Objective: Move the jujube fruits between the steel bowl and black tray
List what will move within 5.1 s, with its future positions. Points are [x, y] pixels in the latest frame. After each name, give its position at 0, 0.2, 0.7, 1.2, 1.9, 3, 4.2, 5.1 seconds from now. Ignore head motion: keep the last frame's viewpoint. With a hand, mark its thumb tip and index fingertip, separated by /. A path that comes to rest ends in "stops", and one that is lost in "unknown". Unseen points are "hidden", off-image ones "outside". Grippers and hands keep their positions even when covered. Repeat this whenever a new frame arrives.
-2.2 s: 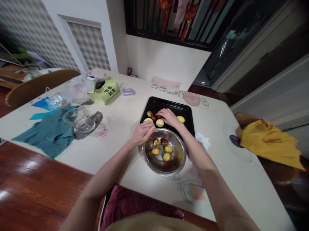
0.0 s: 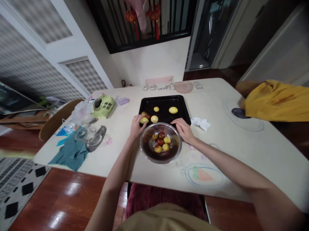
dark red jujube: [148, 117] [149, 116] [148, 116] [154, 138] [154, 144] [151, 143] stops
brown-green mottled jujube: [144, 114] [144, 114] [144, 114] [144, 114] [144, 114] [144, 113] [163, 151] [162, 153]
left hand: [147, 122]/[147, 116] [149, 120]/[150, 115] [149, 118]/[150, 114] [156, 142]/[157, 136] [154, 146]/[157, 143] [142, 116]/[148, 115] [164, 155]/[168, 149] [149, 123]/[151, 123]

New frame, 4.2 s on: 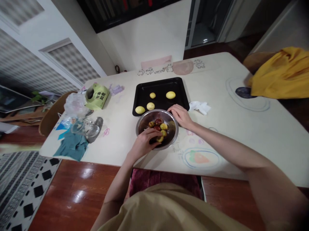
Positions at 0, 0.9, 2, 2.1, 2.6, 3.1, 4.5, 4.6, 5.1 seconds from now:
small yellow jujube: [153, 95] [153, 95] [154, 97] [155, 97] [166, 129] [169, 130] [166, 129] [166, 129] [162, 130]
left hand: [161, 142]/[165, 136] [144, 111]/[146, 111] [140, 115]/[146, 118] [140, 115]/[145, 118] [141, 116]/[146, 119] [141, 116]/[146, 119] [143, 113]/[141, 107] [143, 113]/[141, 107] [143, 118]/[140, 108]
right hand: [172, 110]/[167, 114] [172, 110]/[168, 115] [155, 100]/[152, 97] [156, 100]/[152, 96] [172, 131]/[161, 129] [173, 132]/[165, 130] [167, 133]/[162, 129] [166, 133]/[163, 129] [158, 126]/[155, 119]

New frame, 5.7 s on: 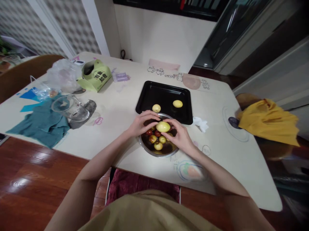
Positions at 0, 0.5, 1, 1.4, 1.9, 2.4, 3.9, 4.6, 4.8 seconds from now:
large yellow oval fruit: [178, 103] [178, 103] [178, 103] [177, 104] [179, 106] [175, 107] [150, 124] [152, 127] [153, 128]
large pale yellow fruit: [156, 108] [156, 108] [156, 108] [156, 108] [156, 108] [156, 108] [156, 108] [164, 111] [166, 129]
left hand: [158, 124]/[160, 121] [158, 123]/[160, 120] [159, 124]/[161, 123] [157, 120]/[158, 121] [156, 119]/[158, 120] [156, 119]/[157, 117] [151, 130]/[156, 122] [153, 135]/[157, 126] [154, 136]/[158, 127]
right hand: [161, 132]/[162, 123] [161, 130]/[162, 121] [169, 122]/[169, 115] [177, 107]/[176, 98] [176, 108]/[175, 103] [172, 111]/[171, 102] [159, 110]/[152, 104] [163, 116]/[161, 106] [166, 135]/[161, 125]

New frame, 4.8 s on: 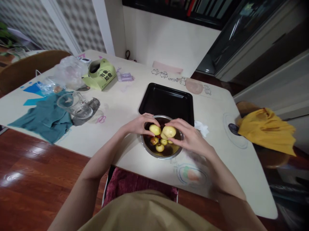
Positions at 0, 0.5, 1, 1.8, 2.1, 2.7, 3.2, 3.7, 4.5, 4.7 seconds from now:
steel bowl: [162, 138] [162, 138] [162, 138] [162, 138] [162, 138] [164, 138] [168, 134] [173, 102] [179, 97] [181, 97]
brown-green mottled jujube: [160, 148] [160, 148] [160, 148] [160, 148] [160, 148] [160, 148] [163, 144] [164, 109] hidden hidden
small yellow jujube: [171, 140] [171, 140] [171, 140] [171, 140] [171, 140] [172, 141] [176, 138] [174, 110] hidden hidden
large yellow-green oval fruit: [164, 136] [164, 136] [164, 136] [164, 136] [164, 136] [174, 133] [178, 130] [172, 103] [156, 111] [156, 111]
large yellow oval fruit: [155, 130] [156, 130] [156, 130] [157, 130] [157, 130] [159, 130] [163, 127] [169, 95] stops
large pale yellow fruit: [169, 132] [162, 143] [162, 141] [163, 140] [163, 140] [164, 141] [167, 137] [160, 102] [155, 104] [155, 104]
left hand: [156, 138]/[160, 129] [157, 139]/[162, 130] [157, 137]/[161, 129] [152, 112]/[154, 114] [154, 113]/[155, 116] [155, 115]/[157, 118] [157, 123]/[163, 112] [154, 116]/[152, 103] [156, 122]/[157, 110] [156, 122]/[156, 109]
right hand: [168, 138]/[165, 127] [161, 149]/[159, 141] [162, 146]/[155, 137] [182, 120]/[176, 119] [181, 120]/[176, 119] [172, 127]/[176, 132] [180, 130]/[182, 133] [184, 103]/[181, 106] [188, 99]/[192, 92] [190, 99]/[196, 89]

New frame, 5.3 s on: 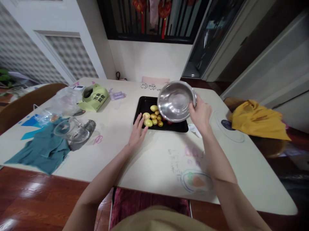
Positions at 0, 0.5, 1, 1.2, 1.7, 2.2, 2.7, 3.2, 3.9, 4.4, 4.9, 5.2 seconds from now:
steel bowl: [176, 102] [159, 155] [161, 151] stops
red-brown mottled jujube: hidden [170, 121] [170, 121] [170, 121] [159, 141] stops
yellow-brown mottled jujube: hidden [170, 116] [170, 116] [170, 116] [170, 116] [170, 116] [170, 117] [171, 118] [163, 134] [151, 149] stops
left hand: [147, 127]/[146, 115] [137, 129]/[145, 118] [149, 137]/[153, 144] [150, 137]/[155, 143] [149, 133]/[153, 140] [149, 133]/[154, 139] [150, 136]/[156, 140] [151, 138]/[156, 142] [150, 136]/[155, 142] [141, 135]/[151, 140] [142, 134]/[153, 137] [146, 136]/[154, 141]
right hand: [190, 103]/[191, 98] [163, 140]/[166, 141] [169, 124]/[169, 120] [170, 124]/[168, 121] [161, 143]/[156, 144] [160, 143]/[154, 146] [168, 121]/[162, 119] [173, 120]/[168, 117] [164, 137]/[160, 134] [151, 148]/[147, 148] [160, 127]/[157, 125] [168, 122]/[161, 116]

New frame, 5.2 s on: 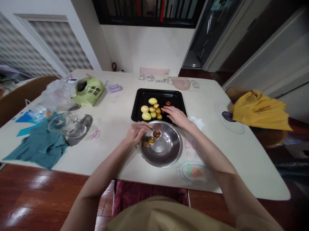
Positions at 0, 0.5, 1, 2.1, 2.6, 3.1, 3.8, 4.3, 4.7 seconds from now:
red jujube: [163, 111] [166, 111] [167, 112] [164, 139] [162, 142] stops
yellow-green mottled jujube: [159, 117] [159, 117] [159, 117] [159, 117] [159, 117] [159, 117] [160, 115] [154, 139] [154, 147]
left hand: [144, 130]/[153, 135] [145, 130]/[153, 136] [146, 130]/[153, 136] [146, 129]/[153, 136] [146, 128]/[155, 131] [148, 118]/[153, 115] [159, 118]/[163, 116] [155, 144]/[162, 137] [155, 150]/[160, 145]
right hand: [167, 115]/[160, 109] [168, 115]/[164, 113] [168, 115]/[164, 111] [166, 140]/[162, 140] [167, 131]/[164, 132] [180, 129]/[171, 131] stops

